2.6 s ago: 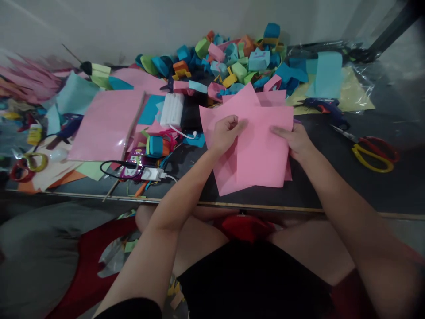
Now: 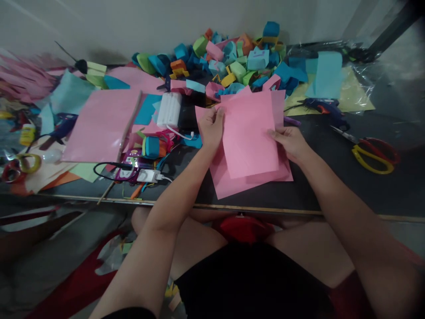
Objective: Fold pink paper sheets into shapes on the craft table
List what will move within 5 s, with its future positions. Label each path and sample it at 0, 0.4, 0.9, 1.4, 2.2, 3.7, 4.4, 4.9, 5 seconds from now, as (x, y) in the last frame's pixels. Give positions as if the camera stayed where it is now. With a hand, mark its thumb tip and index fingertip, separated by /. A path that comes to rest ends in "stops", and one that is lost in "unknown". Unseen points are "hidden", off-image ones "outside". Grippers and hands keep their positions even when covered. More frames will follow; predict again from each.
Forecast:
pink paper sheet: (250, 135) (242, 128) (237, 122) (255, 94) (260, 113) (250, 143) (259, 162) (260, 152) (259, 151)
left hand: (224, 104)/(224, 112) (212, 98)/(214, 104) (205, 94)/(208, 105) (242, 120)/(239, 118) (248, 133)/(235, 137) (270, 162)/(274, 156) (281, 204)/(295, 177) (265, 166)/(275, 150) (250, 143)/(254, 136)
right hand: (264, 132)/(264, 136) (257, 141)/(266, 149) (258, 153)/(261, 154) (260, 133)/(266, 141) (271, 123)/(277, 140) (270, 135)/(269, 137) (278, 125)/(277, 125) (271, 127)/(283, 116) (266, 130)/(280, 118)

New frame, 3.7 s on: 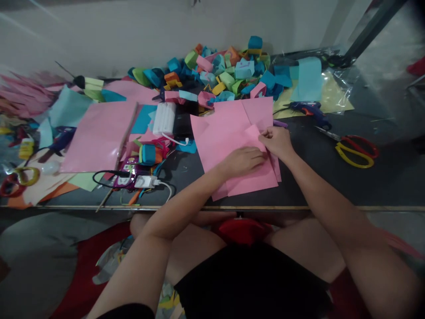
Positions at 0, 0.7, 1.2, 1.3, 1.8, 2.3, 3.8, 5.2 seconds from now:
pink paper sheet: (242, 146) (252, 164) (254, 154) (252, 153) (244, 151) (246, 152) (252, 183) (255, 145)
stack of pink paper sheets: (234, 142) (234, 142) (234, 142) (234, 142) (234, 142) (234, 142) (243, 164) (266, 106)
blue paper card with writing: (188, 147) (188, 147) (188, 147) (188, 147) (188, 147) (192, 149) (253, 161) (220, 112)
left hand: (261, 163)/(265, 157) (273, 202)/(286, 176) (257, 167)/(266, 151) (241, 146)/(246, 139) (198, 148)/(182, 143) (185, 154)/(188, 153) (248, 167)/(259, 159) (217, 134)/(222, 135)
right hand: (260, 138)/(259, 140) (267, 128)/(267, 128) (261, 130)/(272, 119) (257, 133)/(270, 121) (245, 147)/(254, 126) (251, 151)/(254, 129) (266, 137)/(268, 144) (282, 114)/(283, 115)

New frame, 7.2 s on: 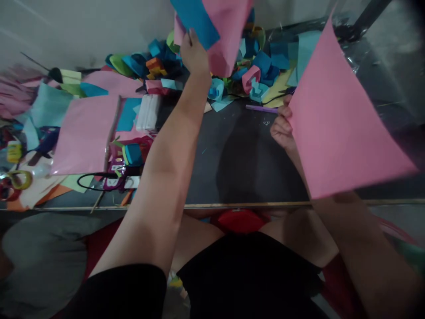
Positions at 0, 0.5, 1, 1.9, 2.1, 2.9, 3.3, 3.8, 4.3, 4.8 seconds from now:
pink paper sheet: (339, 124) (277, 154) (244, 169) (251, 174) stops
blue paper card with writing: hidden hidden (177, 27) (242, 144) (243, 145) (243, 146) (241, 146) (240, 144) (238, 143) (238, 142)
black smartphone: (166, 113) (166, 113) (167, 110) (169, 104) (171, 105) (177, 113) (168, 123) (164, 132) stops
white power bank: (148, 113) (148, 113) (148, 113) (141, 114) (142, 112) (136, 118) (130, 122) (132, 127) stops

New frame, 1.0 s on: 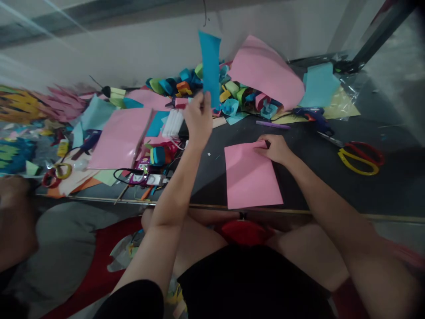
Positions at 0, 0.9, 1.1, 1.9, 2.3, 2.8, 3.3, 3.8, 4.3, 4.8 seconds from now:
blue paper card with writing: (211, 66) (251, 153) (252, 154) (251, 155) (250, 155) (249, 153) (247, 152) (247, 151) (237, 136) (223, 138)
blue paper rectangle: hidden hidden hidden hidden hidden hidden hidden (182, 68) (223, 136) (221, 140)
black smartphone: (191, 122) (193, 117) (194, 118) (199, 125) (192, 131) (188, 138) stops
white power bank: (173, 123) (169, 124) (170, 123) (168, 126) (165, 129) (169, 133) stops
left hand: (212, 97)/(211, 114) (202, 125)/(185, 113) (204, 129)/(188, 119) (216, 133)/(197, 127) (213, 138)/(196, 136) (188, 108)/(176, 107) unknown
right hand: (251, 151)/(257, 148) (256, 152)/(256, 131) (257, 151)/(255, 136) (256, 152)/(255, 140) (256, 152)/(254, 140) (255, 151)/(254, 141) (253, 150)/(254, 141) (253, 148)/(254, 140) (252, 144)/(257, 124) (252, 153)/(245, 142)

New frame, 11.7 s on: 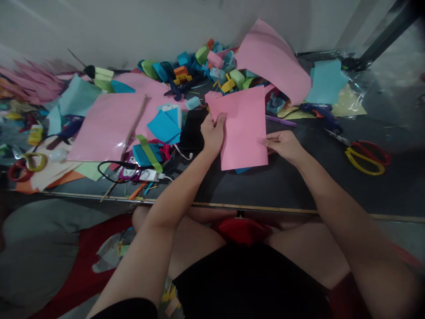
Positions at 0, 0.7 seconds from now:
pink paper sheet: (242, 128) (215, 102)
left hand: (226, 112)/(225, 116) (189, 100)/(198, 115)
right hand: (256, 142)/(260, 143) (250, 164)/(246, 148)

